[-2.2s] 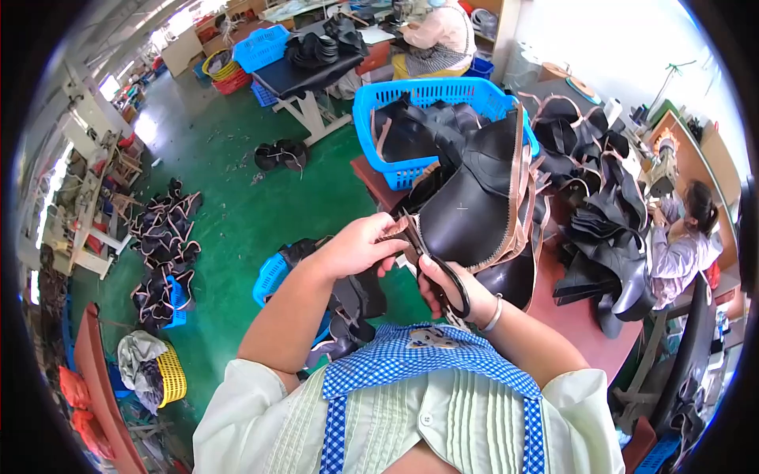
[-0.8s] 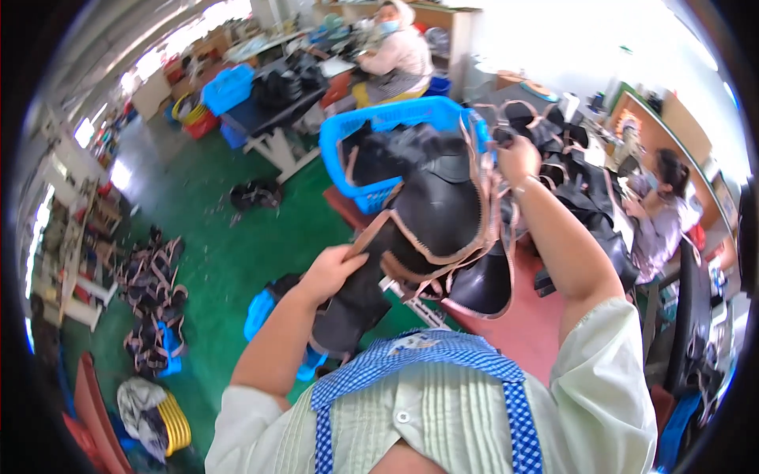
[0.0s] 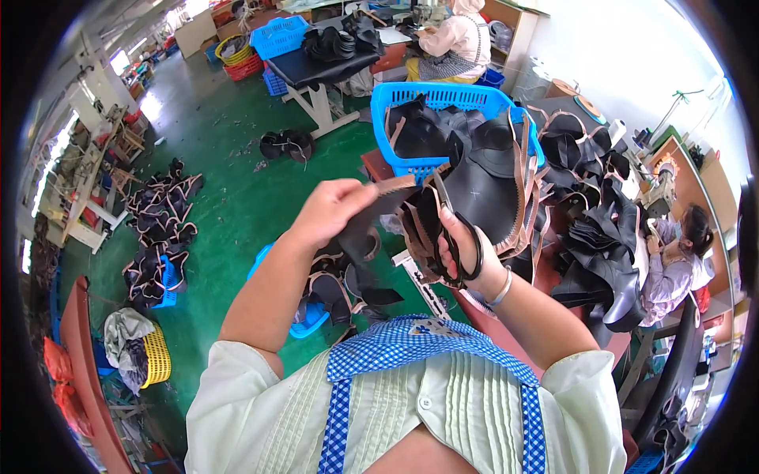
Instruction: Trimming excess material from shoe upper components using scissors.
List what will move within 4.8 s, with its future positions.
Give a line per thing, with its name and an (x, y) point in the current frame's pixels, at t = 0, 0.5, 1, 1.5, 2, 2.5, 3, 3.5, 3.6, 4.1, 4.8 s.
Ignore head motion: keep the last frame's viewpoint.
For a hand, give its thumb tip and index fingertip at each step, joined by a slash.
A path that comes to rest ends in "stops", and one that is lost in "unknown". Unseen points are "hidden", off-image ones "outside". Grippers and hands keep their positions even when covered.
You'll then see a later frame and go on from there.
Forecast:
black-handled scissors: (453, 225) (555, 101) (535, 217) (449, 239) (457, 186) (562, 162) (444, 259) (414, 218) (457, 167) (561, 186) (443, 245)
black leather shoe upper: (362, 231) (397, 143) (476, 194) (476, 194) (476, 194) hidden hidden hidden hidden hidden hidden
black leather shoe upper: hidden hidden (382, 263) (376, 261) (336, 195) (476, 192) (476, 192) (476, 192) (476, 192) hidden hidden
black leather shoe upper: hidden hidden hidden hidden hidden (366, 272) (367, 257) (299, 241) (309, 168) (495, 207) (495, 207)
black leather shoe upper: hidden hidden hidden hidden hidden hidden hidden hidden hidden (380, 285) (365, 275)
left hand: (373, 190)/(374, 201) (357, 207)/(378, 200) (396, 240)/(400, 236) (387, 239)/(388, 237) (360, 159)/(381, 166) (393, 217)/(396, 225) (389, 213)/(392, 222) (284, 125)/(310, 139) (290, 162)/(317, 148) (408, 248)/(400, 251) (385, 216)/(383, 220)
right hand: (445, 211)/(445, 248) (478, 142)/(497, 129) (524, 190)/(510, 226) (445, 231)/(450, 273) (394, 233)/(425, 207) (554, 141)/(553, 159) (434, 252)/(428, 283) (364, 272)/(377, 230) (380, 225)/(396, 166) (557, 175)/(559, 176) (433, 240)/(439, 275)

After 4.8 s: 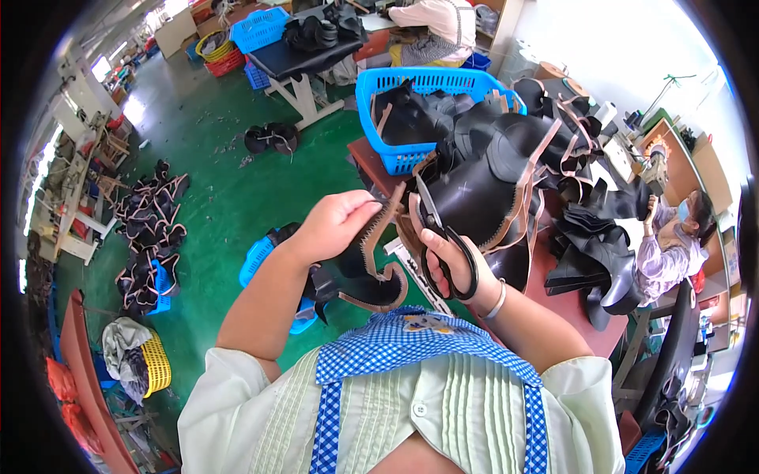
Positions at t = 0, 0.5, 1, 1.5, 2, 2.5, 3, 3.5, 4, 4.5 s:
black-handled scissors: (439, 237) (538, 140) (655, 52) (509, 227) (456, 243) (635, 53) (566, 153) (463, 250) (446, 259) (537, 134)
black leather shoe upper: (358, 273) (320, 229) (557, 99) (490, 171) (490, 171) hidden hidden hidden hidden hidden
black leather shoe upper: hidden hidden hidden (366, 237) (361, 233) (481, 111) (494, 197) (497, 193) (497, 193) hidden
black leather shoe upper: hidden hidden hidden hidden hidden hidden (386, 257) (378, 258) (379, 199) (430, 203)
left hand: (376, 208)/(374, 213) (215, 22)/(254, 24) (382, 323)/(419, 270) (367, 209)/(368, 210) (356, 202)/(357, 202) (374, 247)/(385, 204) (408, 233)/(404, 236) (395, 242)/(395, 234) (355, 82)/(380, 94) outside
right hand: (428, 232)/(436, 268) (420, 195)/(470, 140) (611, 17)/(636, 44) (521, 202)/(484, 247) (439, 243)/(446, 267) (565, 67)/(552, 41) (549, 152)/(553, 158) (464, 242)/(455, 279) (397, 276)/(410, 235) (468, 152)/(490, 139)

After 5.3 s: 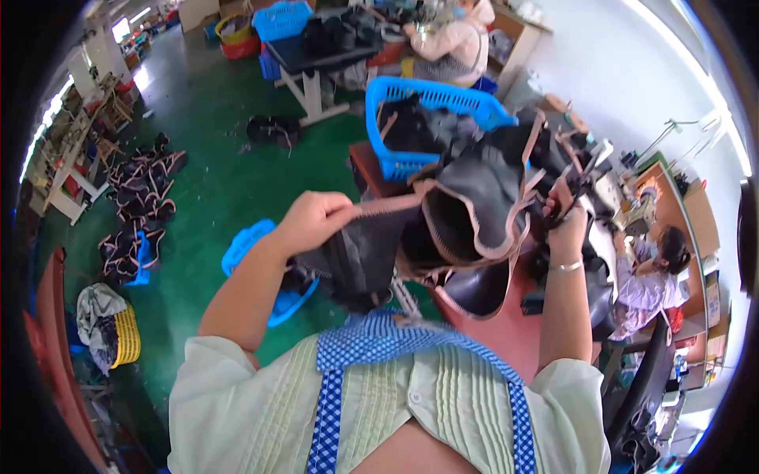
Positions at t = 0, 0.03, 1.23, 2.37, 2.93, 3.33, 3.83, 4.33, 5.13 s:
black-handled scissors: (575, 190) (572, 198) (396, 207) (523, 210) (460, 178) (516, 178) (423, 278) (416, 272) (412, 249)
black leather shoe upper: (358, 251) (359, 248) (320, 230) (468, 208) (450, 153) (462, 216) stops
black leather shoe upper: hidden hidden hidden hidden hidden (379, 253) (374, 252) (356, 256) (363, 217)
left hand: (359, 209)/(355, 212) (355, 212)/(352, 215) (301, 98)/(333, 98) (383, 235)/(377, 237) (387, 240)/(383, 236) (377, 222)/(375, 228) (377, 220)/(377, 226) (366, 234)/(364, 233) (338, 167)/(348, 169)
right hand: (567, 182)/(559, 193) (570, 187)/(557, 200) (360, 227)/(387, 199) (504, 213)/(522, 216) (463, 188)/(473, 177) (507, 175)/(513, 176) (430, 266)/(410, 295) (420, 263)/(405, 288) (388, 263)/(411, 247)

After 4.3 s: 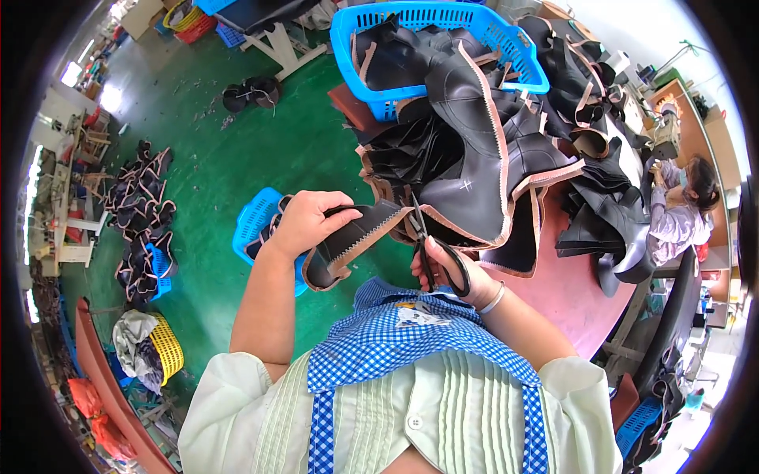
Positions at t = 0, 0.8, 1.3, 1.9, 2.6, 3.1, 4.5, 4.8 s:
black-handled scissors: (427, 246) (413, 239) (627, 88) (444, 268) (413, 208) (638, 98) (433, 205) (586, 249)
black leather shoe upper: (350, 241) (337, 207) (505, 147) (470, 172) (470, 172) hidden hidden hidden
black leather shoe upper: hidden hidden (367, 294) (344, 273) (251, 281) (528, 142) (558, 197) hidden
black leather shoe upper: hidden hidden hidden hidden hidden (316, 279) (338, 169) (435, 110)
left hand: (354, 215)/(351, 211) (272, 162)/(290, 156) (393, 266)/(397, 258) (379, 233)/(367, 237) (164, 259)/(175, 201) (309, 273)/(316, 270) (358, 212)/(378, 214) (344, 230)/(359, 216)
right hand: (431, 235)/(418, 267) (385, 265)/(412, 237) (589, 83)/(600, 85) (426, 277)/(428, 267) (356, 263)/(372, 216) (597, 79)/(613, 91) (370, 251)/(401, 201) (535, 229)/(546, 205)

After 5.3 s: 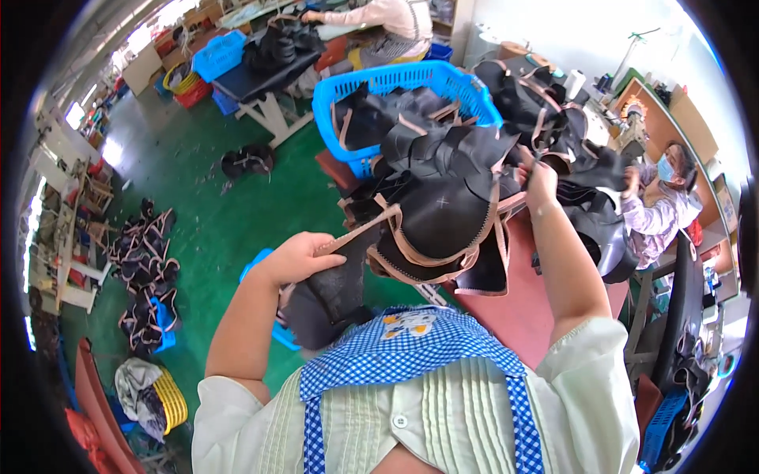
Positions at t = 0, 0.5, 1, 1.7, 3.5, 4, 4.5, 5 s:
black-handled scissors: (530, 164) (417, 258) (406, 226) (379, 206) (583, 149) (608, 92) (525, 157) (420, 246)
black leather shoe upper: (330, 290) (336, 279) (319, 270) (280, 232) hidden hidden hidden hidden
black leather shoe upper: hidden hidden hidden hidden (421, 147) (486, 142) (447, 201) (447, 201)
black leather shoe upper: hidden hidden hidden hidden hidden (362, 292) (350, 271) (348, 269)
left hand: (345, 261)/(338, 263) (344, 258)/(338, 255) (311, 210)/(307, 223) (269, 164)/(297, 153) (307, 287)/(323, 254) (363, 285)/(372, 281) (359, 241)/(369, 241) (352, 247)/(362, 246)
right hand: (527, 149)/(525, 158) (414, 247)/(414, 285) (405, 221)/(397, 252) (324, 271)/(341, 210) (496, 225)/(497, 169) (555, 78)/(532, 59) (515, 156)/(507, 169) (409, 250)/(424, 277)

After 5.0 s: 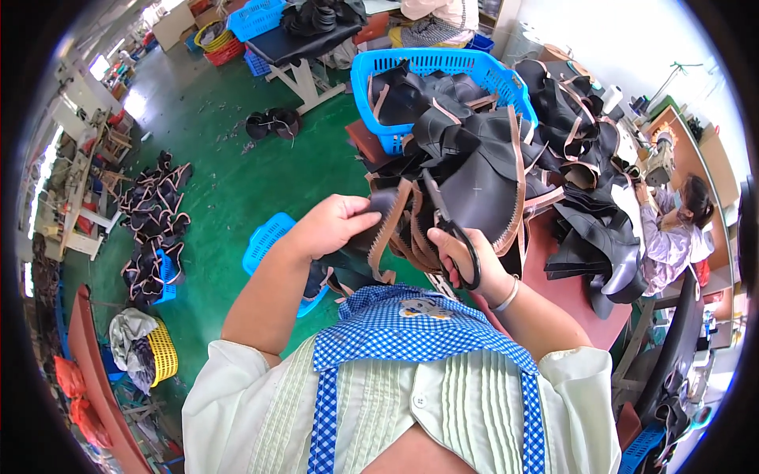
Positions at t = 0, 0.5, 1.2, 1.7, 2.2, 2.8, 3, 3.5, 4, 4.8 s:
black-handled scissors: (447, 228) (546, 157) (466, 281) (432, 238) (312, 158) (600, 30) (556, 131) (439, 245) (358, 227) (583, 144)
black leather shoe upper: (365, 243) (366, 113) (470, 182) (470, 182) (470, 182) hidden hidden hidden hidden hidden
black leather shoe upper: hidden hidden (358, 261) (340, 253) (210, 180) (500, 123) (485, 193) (474, 200) (474, 200) hidden
black leather shoe upper: hidden hidden hidden hidden hidden (342, 234) (365, 259) (350, 263) (303, 178) (477, 178)
left hand: (379, 218)/(388, 220) (249, 172)/(304, 164) (363, 250)/(371, 236) (333, 245)/(332, 240) (177, 77)/(187, 111) (336, 205)/(340, 199) (370, 223)/(372, 228) (353, 228)/(356, 233) (265, 184)/(283, 150) (385, 224)/(377, 245)
right hand: (436, 230)/(446, 260) (508, 150)/(495, 162) (452, 273)/(450, 300) (416, 246)/(413, 233) (292, 211)/(342, 172) (590, 50)/(611, 59) (543, 142)/(560, 149) (443, 236)/(430, 275) (325, 292)/(352, 216) (566, 129)/(570, 133)

